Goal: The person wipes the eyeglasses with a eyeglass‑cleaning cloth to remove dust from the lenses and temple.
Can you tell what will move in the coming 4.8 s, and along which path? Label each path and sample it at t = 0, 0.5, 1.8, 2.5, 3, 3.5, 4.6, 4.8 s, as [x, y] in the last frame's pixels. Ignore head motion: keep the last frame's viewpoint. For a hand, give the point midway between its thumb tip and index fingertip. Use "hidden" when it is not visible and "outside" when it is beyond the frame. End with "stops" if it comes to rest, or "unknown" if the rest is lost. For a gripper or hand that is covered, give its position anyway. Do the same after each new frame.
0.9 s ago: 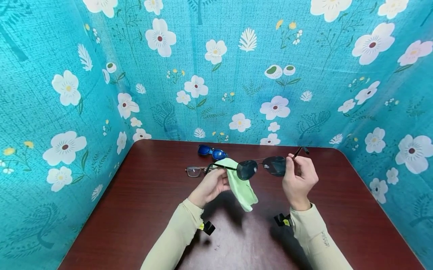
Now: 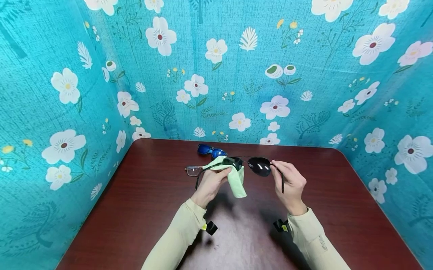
light green cleaning cloth: [232, 175] [226, 176] [223, 174] [224, 173] [225, 173] [226, 175] [219, 174] [220, 176]
black aviator sunglasses: [246, 164] [241, 164] [241, 166] [241, 166] [240, 166] [243, 169] [238, 168] [236, 170]
left hand: [235, 166] [226, 160] [228, 163] [229, 161] [228, 160] [226, 159] [220, 165] [224, 166]
right hand: [276, 163] [269, 170] [269, 171] [268, 172] [267, 171] [272, 170] [264, 173] [263, 177]

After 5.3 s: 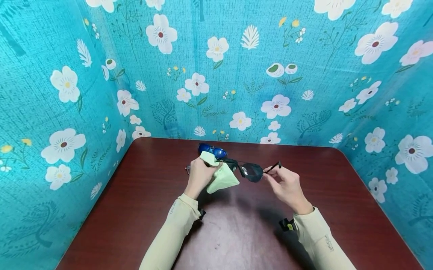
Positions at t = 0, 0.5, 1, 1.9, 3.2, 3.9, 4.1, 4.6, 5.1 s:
light green cleaning cloth: [221, 175] [223, 186] [235, 183] [226, 169] [245, 166] [242, 167] [242, 165] [245, 167] [249, 172]
black aviator sunglasses: [239, 169] [244, 159] [240, 163] [237, 165] [234, 164] [231, 162] [231, 160] [233, 162] [233, 165]
left hand: [221, 165] [229, 178] [240, 179] [230, 159] [251, 174] [249, 176] [247, 175] [246, 182] [249, 184]
right hand: [268, 175] [272, 169] [268, 169] [265, 169] stops

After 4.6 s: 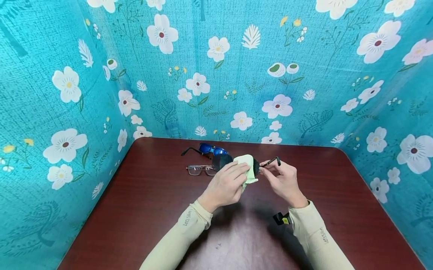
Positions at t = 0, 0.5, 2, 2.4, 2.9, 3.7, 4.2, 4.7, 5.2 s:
light green cleaning cloth: [246, 167] [251, 172] [202, 178] [203, 180] stops
black aviator sunglasses: [234, 162] [234, 165] [282, 167] [294, 171] [305, 170] [301, 162] [316, 174] [319, 185] [316, 169]
left hand: [247, 182] [250, 184] [198, 164] [197, 166] stops
right hand: [265, 169] [265, 168] [304, 163] [313, 163] [320, 166] [307, 173] [305, 170] [317, 166] [299, 169]

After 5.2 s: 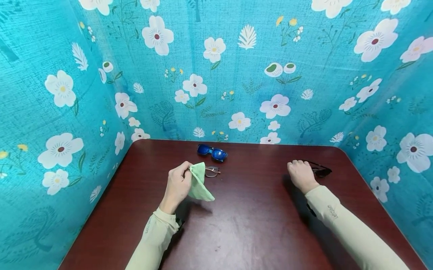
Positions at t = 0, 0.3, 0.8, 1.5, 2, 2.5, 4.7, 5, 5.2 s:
light green cleaning cloth: [198, 183] [199, 183] [199, 184] [200, 184] [208, 179] [208, 175] hidden [176, 169] [180, 170]
clear-lens metal-frame eyeglasses: [209, 172] [209, 172] [209, 172] [209, 172] [209, 172] hidden [206, 166] [219, 158] [230, 154]
left hand: [195, 170] [195, 170] [196, 171] [197, 171] [204, 166] [203, 163] unknown
right hand: [298, 169] [295, 168] [288, 166] [290, 169] [264, 169] [240, 175] [224, 160] [240, 153] [252, 153]

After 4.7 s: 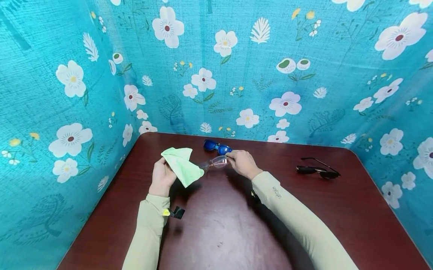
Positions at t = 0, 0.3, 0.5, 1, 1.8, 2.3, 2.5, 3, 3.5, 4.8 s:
light green cleaning cloth: hidden [183, 165] [186, 165] [216, 170] [224, 178] [221, 173] [228, 168] [238, 174] [235, 167] [234, 180]
clear-lens metal-frame eyeglasses: [213, 163] [226, 155] [238, 152] [250, 165] [248, 174] [249, 173] [249, 173] [252, 174] [253, 174] [254, 171]
right hand: [230, 157] [247, 151] [260, 152] [274, 164] [272, 171] [274, 172] [274, 171] [278, 170] [278, 169] [281, 167]

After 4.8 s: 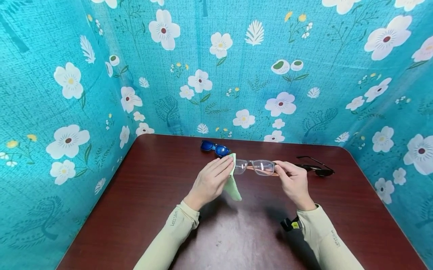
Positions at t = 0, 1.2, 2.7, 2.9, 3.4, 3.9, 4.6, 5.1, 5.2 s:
light green cleaning cloth: [231, 178] [237, 179] [249, 185] [254, 188] [254, 182] [253, 185] stops
clear-lens metal-frame eyeglasses: [250, 167] [245, 167] [242, 164] [243, 162] [240, 165] stops
left hand: [238, 170] [243, 172] [261, 176] [265, 180] [263, 172] [266, 177] [267, 185] [266, 178] [266, 180]
right hand: [277, 165] [272, 165] [269, 164] [270, 164] [267, 166] stops

